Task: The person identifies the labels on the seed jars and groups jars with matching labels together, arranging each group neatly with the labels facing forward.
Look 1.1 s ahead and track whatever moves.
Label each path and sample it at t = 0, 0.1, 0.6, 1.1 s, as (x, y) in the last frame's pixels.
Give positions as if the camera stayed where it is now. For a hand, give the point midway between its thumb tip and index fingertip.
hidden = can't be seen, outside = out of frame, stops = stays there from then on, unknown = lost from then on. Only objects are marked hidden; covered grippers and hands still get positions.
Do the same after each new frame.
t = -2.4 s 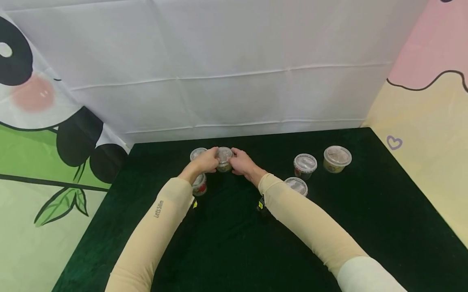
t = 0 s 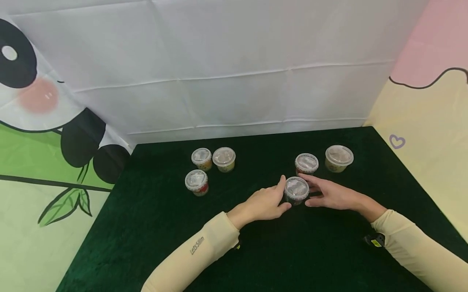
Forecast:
seed jar with red label: (296, 191) (296, 191) (295, 192) (287, 189)
right hand: (295, 187) (294, 187) (292, 187) (284, 184)

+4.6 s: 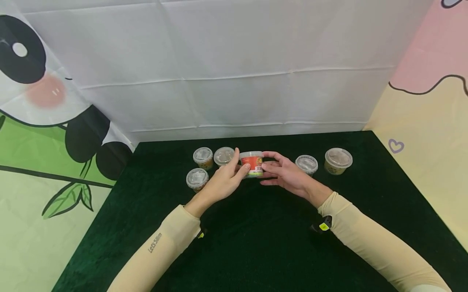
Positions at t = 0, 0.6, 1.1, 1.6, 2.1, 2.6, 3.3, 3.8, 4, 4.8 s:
seed jar with red label: (252, 165) (254, 168) (254, 168) (252, 169) (245, 173) (232, 179) (222, 181) stops
left hand: (238, 156) (241, 159) (240, 159) (238, 160) (231, 165) (220, 176) (212, 180) (211, 182) stops
right hand: (256, 159) (256, 159) (256, 159) (255, 161) (247, 165) (231, 174) (220, 176) stops

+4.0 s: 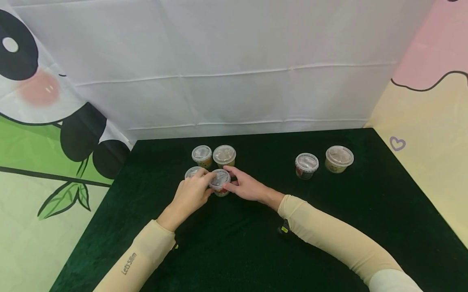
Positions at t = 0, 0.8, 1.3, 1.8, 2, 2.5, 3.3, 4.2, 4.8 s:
seed jar with red label: (306, 165) (306, 165) (306, 165) (306, 165) (306, 165) (307, 166) (307, 166) (300, 168) (284, 167)
left hand: (210, 182) (209, 183) (211, 184) (240, 171) (265, 163) (294, 163) (296, 168) (290, 170) (276, 170)
right hand: (218, 174) (217, 177) (219, 176) (258, 166) (287, 159) (304, 163) (306, 165) (299, 160) (284, 159)

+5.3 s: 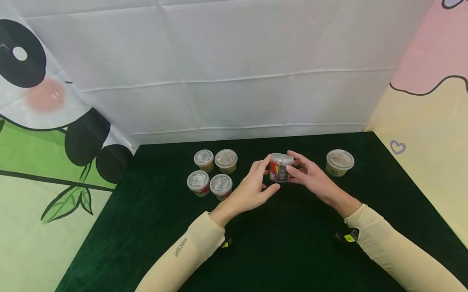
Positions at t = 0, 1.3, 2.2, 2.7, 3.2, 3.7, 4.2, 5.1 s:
seed jar with red label: (281, 167) (272, 168) (267, 167) (266, 169) (264, 167) (263, 168) (259, 172) (245, 187)
left hand: (268, 169) (259, 163) (251, 158) (251, 160) (249, 159) (249, 160) (246, 164) (236, 183)
right hand: (281, 158) (273, 159) (270, 160) (267, 162) (267, 160) (266, 161) (263, 165) (245, 179)

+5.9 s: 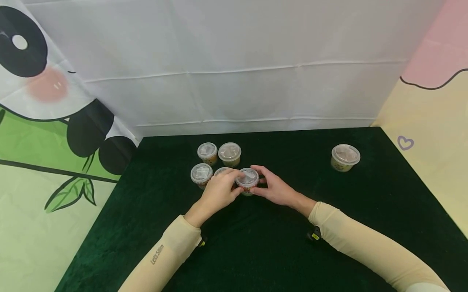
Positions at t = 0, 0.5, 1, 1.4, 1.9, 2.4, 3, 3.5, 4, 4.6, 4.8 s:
wide seed jar with yellow label: (344, 157) (344, 157) (344, 157) (344, 157) (344, 157) (344, 157) (345, 157) (345, 158) (339, 158) (319, 141) (305, 143)
left hand: (238, 182) (237, 186) (238, 186) (237, 186) (270, 184) (315, 174) (331, 170) (334, 169) (328, 166) (307, 151) (291, 147)
right hand: (245, 177) (244, 180) (244, 180) (247, 179) (295, 154) (341, 152) (342, 158) (342, 160) (337, 159) (321, 144) (307, 145)

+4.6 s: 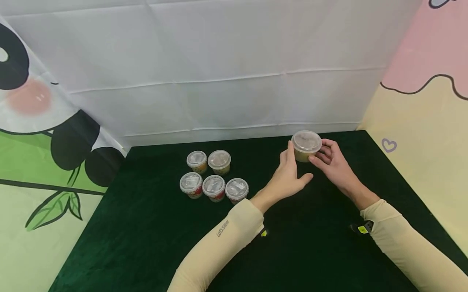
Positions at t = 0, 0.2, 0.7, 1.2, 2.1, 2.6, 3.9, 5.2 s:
wide seed jar with yellow label: (306, 146) (292, 149) (261, 155) (253, 155) (253, 156) (253, 158) (251, 154) (250, 155)
left hand: (294, 156) (278, 153) (245, 156) (237, 156) (236, 154) stops
right hand: (308, 149) (294, 150) (268, 157) (260, 157) (255, 157) (255, 155) (254, 152) (252, 151)

